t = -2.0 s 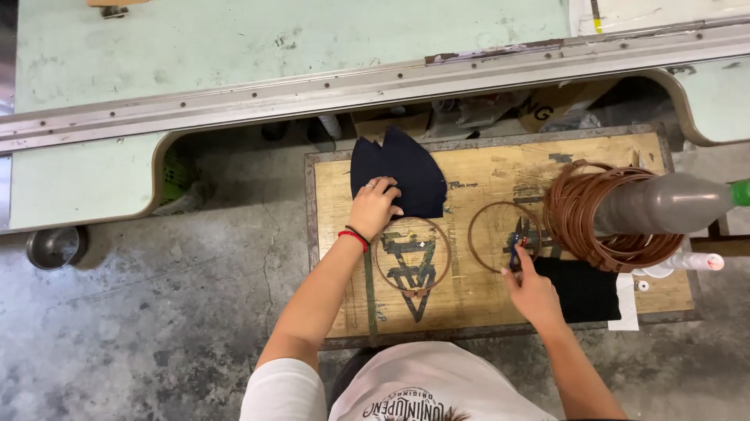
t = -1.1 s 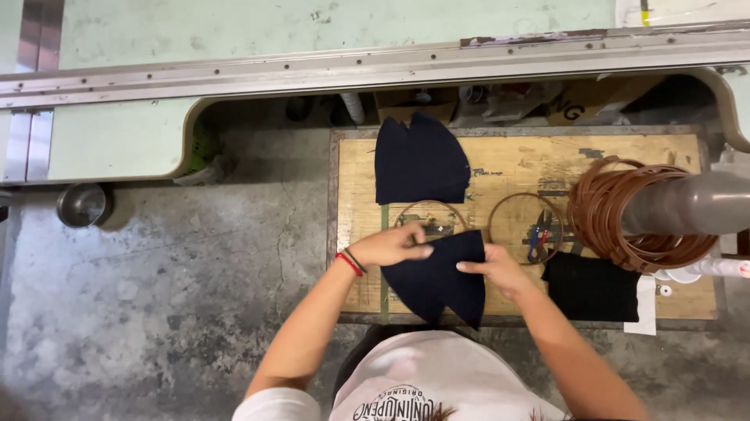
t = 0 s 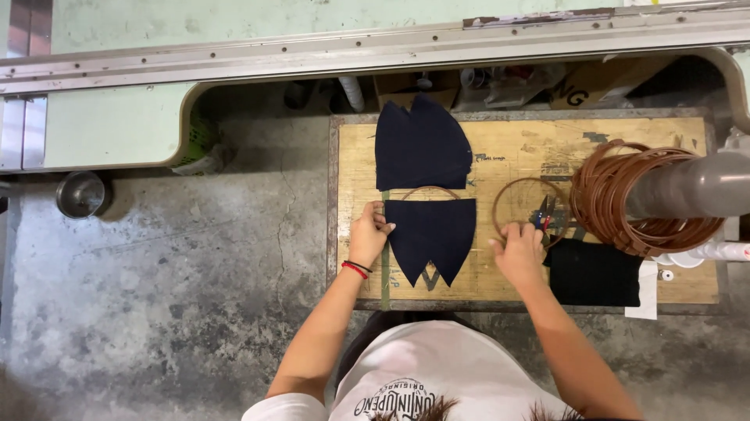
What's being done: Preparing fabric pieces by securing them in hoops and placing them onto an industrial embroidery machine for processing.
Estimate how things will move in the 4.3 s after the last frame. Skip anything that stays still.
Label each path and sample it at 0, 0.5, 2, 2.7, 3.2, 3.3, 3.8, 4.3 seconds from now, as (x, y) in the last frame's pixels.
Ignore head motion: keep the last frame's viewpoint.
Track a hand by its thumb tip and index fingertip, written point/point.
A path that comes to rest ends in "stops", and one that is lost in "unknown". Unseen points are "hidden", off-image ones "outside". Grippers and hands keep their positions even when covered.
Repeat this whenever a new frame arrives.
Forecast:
navy notched fabric piece: (430, 236) (431, 234) (431, 234) (431, 234) (431, 234) (431, 234) (438, 224) (445, 235)
brown outer embroidery hoop: (430, 222) (430, 222) (430, 222) (430, 222) (430, 222) (430, 222) (436, 213) (443, 230)
brown inner embroidery hoop: (530, 214) (427, 227) (434, 223) (435, 214) (436, 206) (435, 207) (440, 206) (447, 241)
left hand: (393, 226)/(382, 205) (394, 228)/(384, 207) (421, 255)/(405, 205) (421, 242)/(405, 191) (414, 231)/(405, 181) (415, 233)/(404, 184) (431, 235)/(401, 184) (417, 258)/(402, 223)
right hand: (492, 244)/(506, 233) (450, 263)/(440, 260) (457, 253)/(468, 234) (458, 240)/(468, 222) (457, 224)/(466, 212) (456, 224)/(464, 213) (468, 199)/(491, 174) (480, 251)/(492, 217)

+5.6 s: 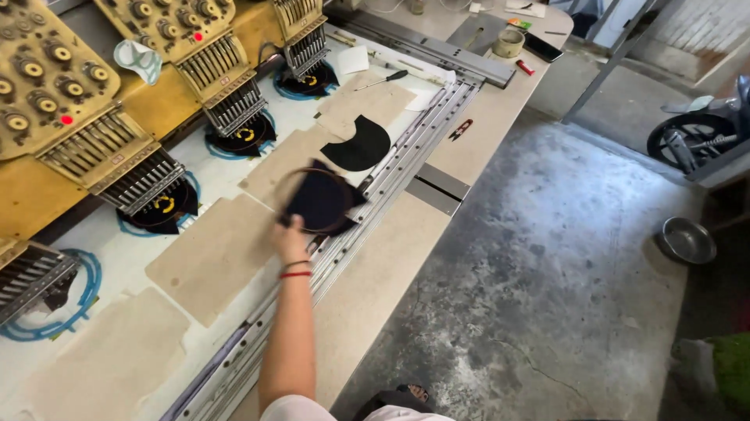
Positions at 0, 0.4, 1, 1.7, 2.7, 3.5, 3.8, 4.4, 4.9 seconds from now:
navy notched fabric piece: (321, 201) (232, 296) hidden hidden hidden hidden hidden hidden hidden
brown outer embroidery hoop: (314, 200) (226, 295) hidden hidden hidden hidden hidden hidden hidden
brown inner embroidery hoop: (314, 200) (226, 295) hidden hidden hidden hidden hidden hidden hidden
brown outer embroidery hoop: hidden hidden hidden (718, 268) (701, 225) (638, 183) (636, 183) (646, 181) (638, 187)
brown inner embroidery hoop: hidden hidden hidden outside outside (743, 93) (743, 95) outside outside
left hand: (298, 211)/(289, 214) (410, 296)/(401, 273) (564, 146)/(579, 131) (701, 28)/(706, 32) outside/(748, 48) (728, 83)/(737, 83) (724, 86)/(736, 86) outside outside

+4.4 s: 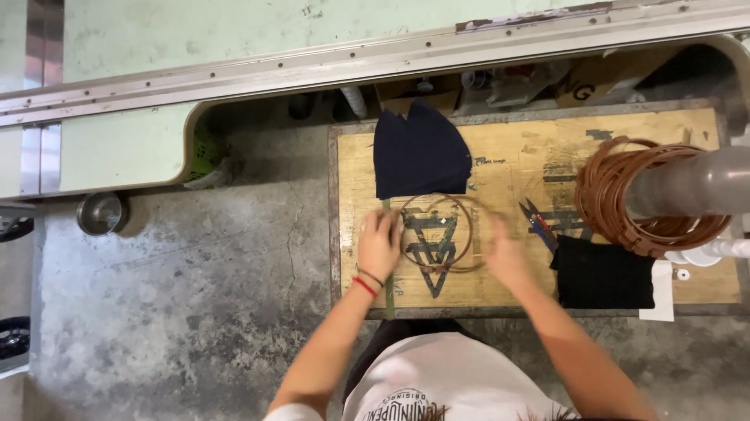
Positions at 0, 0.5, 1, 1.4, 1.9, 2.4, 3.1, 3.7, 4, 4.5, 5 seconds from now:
navy notched fabric piece: (421, 154) (421, 154) (446, 137) (446, 142) (448, 152) (460, 164) (415, 259) (444, 267) (440, 262) (433, 260) (433, 260)
brown inner embroidery hoop: (458, 234) (558, 229) (536, 242) (536, 242) (536, 242) (536, 242) (536, 242) (536, 242) (536, 242) (536, 242) (541, 260)
left hand: (403, 227)/(397, 212) (449, 176)/(446, 159) (453, 167)/(452, 159) (449, 170)/(447, 168) (455, 183)/(452, 178) (456, 172)/(456, 174) (406, 242)/(412, 243) (409, 260)/(403, 254) (406, 256)/(399, 252) (395, 258)/(390, 255) (393, 258)/(387, 254)
right hand: (483, 248)/(490, 217) (580, 255)/(603, 232) (570, 253)/(580, 230) (565, 265)/(573, 243) (565, 287)/(568, 263) (554, 273)/(566, 245) (426, 303)/(417, 262) (461, 269)/(478, 245) (471, 263)/(477, 245) (474, 261)/(491, 232) (493, 278)/(516, 259)

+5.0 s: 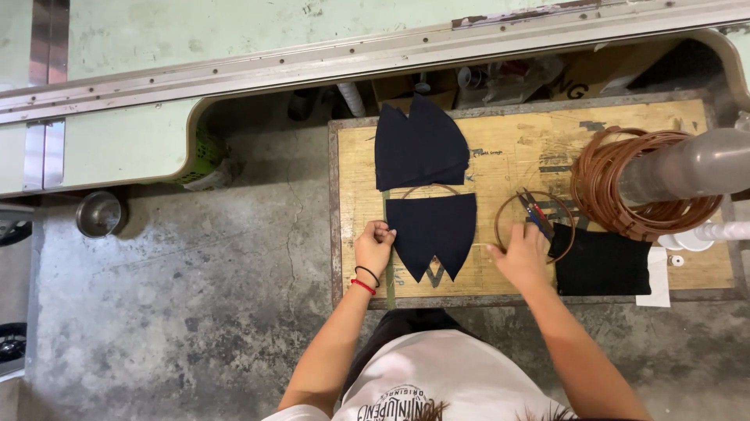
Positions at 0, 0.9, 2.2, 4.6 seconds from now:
brown outer embroidery hoop: (431, 219) (431, 219) (431, 219) outside
brown inner embroidery hoop: (534, 228) (428, 224) (435, 217) outside
left hand: (393, 231)/(387, 228) (391, 230)/(386, 212) (423, 257)/(400, 204) outside
right hand: (489, 248)/(511, 229) (454, 239)/(455, 219) (455, 253)/(464, 241) outside

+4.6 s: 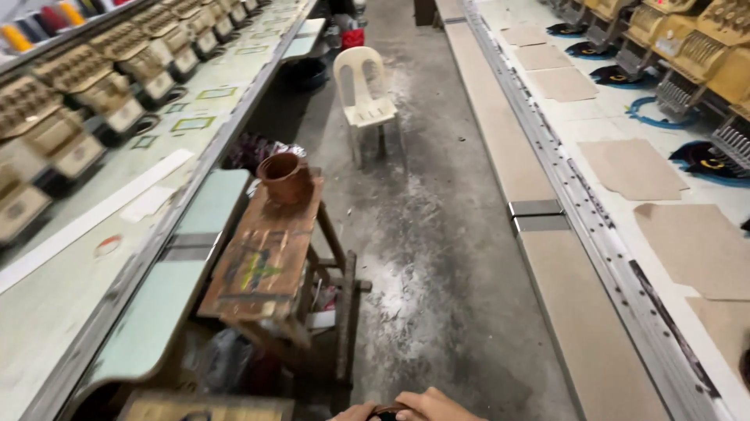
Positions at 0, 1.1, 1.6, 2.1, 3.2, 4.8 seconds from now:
navy notched fabric piece: hidden (416, 75) (440, 37) (413, 1) outside hidden
brown outer embroidery hoop: (390, 415) (418, 73) (442, 34) outside outside hidden
brown inner embroidery hoop: (390, 415) (418, 71) (442, 34) outside outside hidden
left hand: (377, 417)/(381, 411) (405, 69)/(405, 66) (431, 36)/(429, 32) outside outside (497, 5)/(500, 6)
right hand: (389, 412)/(388, 419) (429, 71)/(435, 67) (441, 41)/(452, 39) (416, 2)/(422, 0) outside (453, 42)/(458, 48)

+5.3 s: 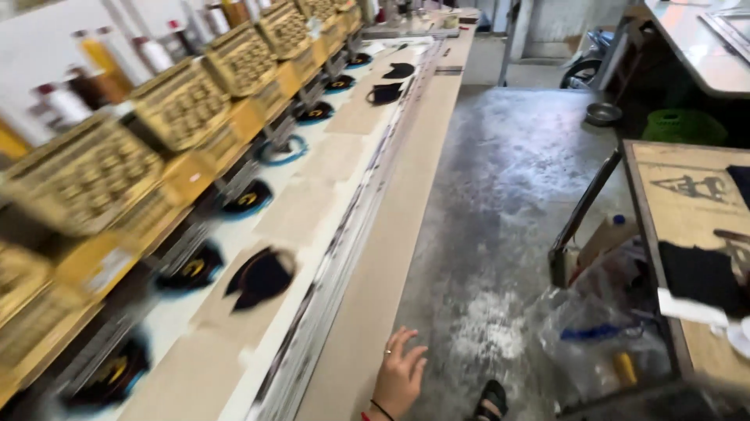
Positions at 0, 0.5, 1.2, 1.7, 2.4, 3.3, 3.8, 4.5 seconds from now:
red and black thread snips: hidden (447, 55) (447, 55) (447, 55) (449, 70) (432, 61) stops
left hand: (422, 358)/(427, 352) (435, 251)/(440, 246) (481, 110)/(486, 109) (431, 110)/(430, 107) (410, 79)/(408, 79) (340, 72)/(335, 78) (345, 66)/(346, 72) (340, 68)/(340, 72)

